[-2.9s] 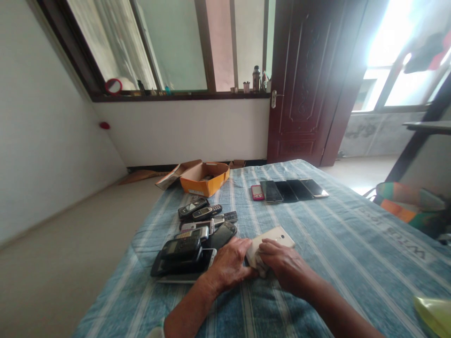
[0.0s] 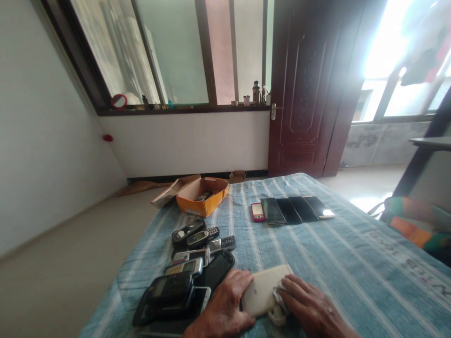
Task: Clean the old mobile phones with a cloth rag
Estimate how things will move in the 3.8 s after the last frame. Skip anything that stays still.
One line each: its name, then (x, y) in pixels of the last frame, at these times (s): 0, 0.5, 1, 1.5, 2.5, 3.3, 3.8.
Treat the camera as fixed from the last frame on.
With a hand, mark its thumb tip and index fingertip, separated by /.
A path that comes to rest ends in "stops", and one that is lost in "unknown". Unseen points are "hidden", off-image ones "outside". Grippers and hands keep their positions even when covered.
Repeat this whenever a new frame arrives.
small white cloth rag: (280, 302) (280, 303) (260, 310) (286, 302) (254, 294) (267, 274) (264, 264)
left hand: (248, 325)/(258, 292) (248, 325)/(257, 294) (248, 318)/(258, 293) (254, 326)/(258, 292) (254, 312)/(263, 289) (248, 316)/(259, 290) (248, 314)/(261, 277)
right hand: (290, 309)/(276, 295) (291, 308)/(277, 294) (267, 312)/(258, 306) (298, 300)/(284, 300) (261, 309)/(248, 291) (272, 286)/(266, 289) (249, 284)/(247, 280)

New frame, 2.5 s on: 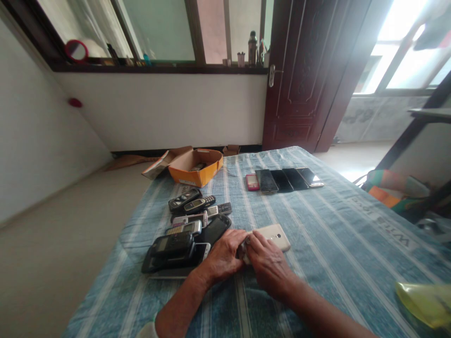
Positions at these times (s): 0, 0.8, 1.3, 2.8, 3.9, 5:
small white cloth rag: (246, 247) (257, 232) (254, 225) (256, 235) hidden (260, 231)
left hand: (246, 259)/(253, 243) (240, 263)/(250, 244) (241, 262)/(252, 234) (243, 269)/(242, 225) (243, 266)/(246, 226) (244, 267)/(245, 228)
right hand: (251, 257)/(241, 245) (261, 241)/(256, 243) (241, 240)/(240, 238) (261, 233)/(254, 237) (245, 240)/(237, 238) (264, 228)/(259, 234)

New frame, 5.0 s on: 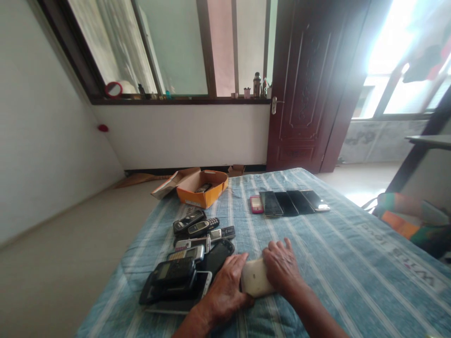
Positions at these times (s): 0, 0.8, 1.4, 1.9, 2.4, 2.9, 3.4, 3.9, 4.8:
small white cloth rag: (266, 259) hidden hidden (246, 274) (265, 266) (282, 259) (283, 272) (273, 260) (248, 278)
left hand: (250, 302)/(251, 254) (250, 304)/(250, 255) (248, 302)/(249, 254) (250, 301)/(251, 257) (251, 299)/(251, 254) (251, 307)/(252, 268) (250, 303)/(253, 273) stops
right hand: (271, 256)/(265, 262) (278, 256)/(275, 261) (260, 264)/(258, 265) (249, 279)/(242, 267) (241, 274)/(236, 267) (295, 269)/(276, 257) (291, 284)/(278, 270) (277, 275)/(267, 263) (250, 298)/(240, 285)

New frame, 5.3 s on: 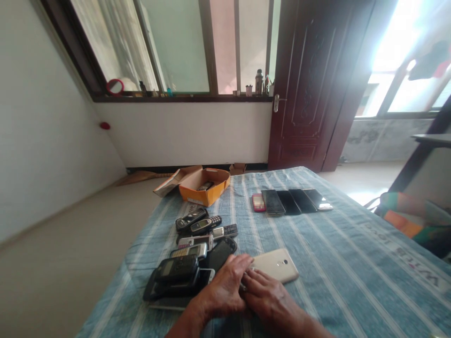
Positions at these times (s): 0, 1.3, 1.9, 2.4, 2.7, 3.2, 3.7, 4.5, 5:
small white cloth rag: (245, 280) (253, 278) (247, 283) (268, 273) (248, 281) (287, 266) (286, 269) (277, 281) (263, 290)
left hand: (250, 313)/(255, 262) (247, 298)/(258, 269) (250, 309)/(258, 263) (252, 314)/(258, 263) (247, 307)/(256, 264) (250, 314)/(255, 264) (253, 311)/(257, 265) (252, 308)/(257, 266) (251, 303)/(257, 264)
right hand: (240, 306)/(235, 296) (257, 301)/(243, 284) (244, 305)/(237, 291) (274, 293)/(264, 287) (247, 304)/(241, 298) (296, 281)/(282, 273) (297, 282)/(283, 272) (284, 291)/(272, 283) (269, 303)/(257, 295)

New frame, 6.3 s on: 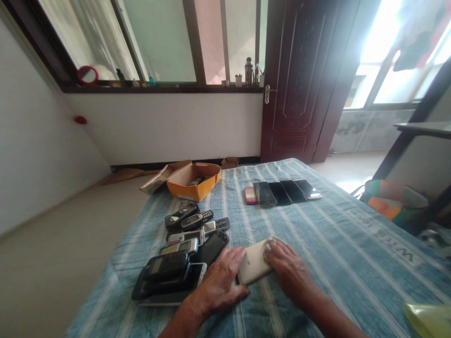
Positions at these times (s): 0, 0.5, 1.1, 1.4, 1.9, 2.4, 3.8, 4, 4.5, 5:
small white cloth rag: (268, 249) (280, 239) (279, 239) (279, 239) (280, 239) (271, 241) (260, 246) (262, 245) (258, 246) (264, 240)
left hand: (244, 295)/(248, 254) (244, 293)/(248, 256) (245, 292)/(248, 265) stops
right hand: (274, 258)/(263, 254) (289, 244)/(276, 233) (289, 248)/(272, 238) (287, 247)/(272, 237) (289, 248)/(273, 237) (275, 253)/(263, 249) (263, 262)/(252, 258) (267, 259)/(255, 252) (261, 265)/(249, 257) (266, 252)/(257, 248)

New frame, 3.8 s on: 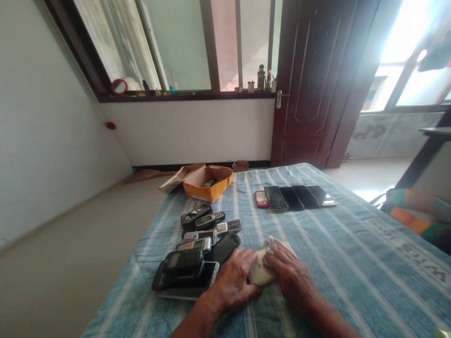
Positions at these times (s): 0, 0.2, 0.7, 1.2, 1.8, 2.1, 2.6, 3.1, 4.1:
small white cloth rag: (271, 249) (273, 248) (269, 249) (275, 243) (270, 244) (268, 244) (262, 243) (261, 243) (281, 242)
left hand: (257, 292)/(260, 267) (257, 292)/(260, 267) (257, 291)/(260, 267) (257, 294)/(260, 267) (258, 294)/(259, 259) (257, 294)/(258, 253) (259, 292)/(254, 246) stops
right hand: (274, 265)/(263, 260) (278, 262)/(266, 255) (272, 268)/(260, 259) (277, 255)/(268, 250) (272, 257)/(264, 252) (267, 260)/(261, 255) (257, 263)/(252, 261) (258, 262)/(252, 259) (283, 248)/(275, 248)

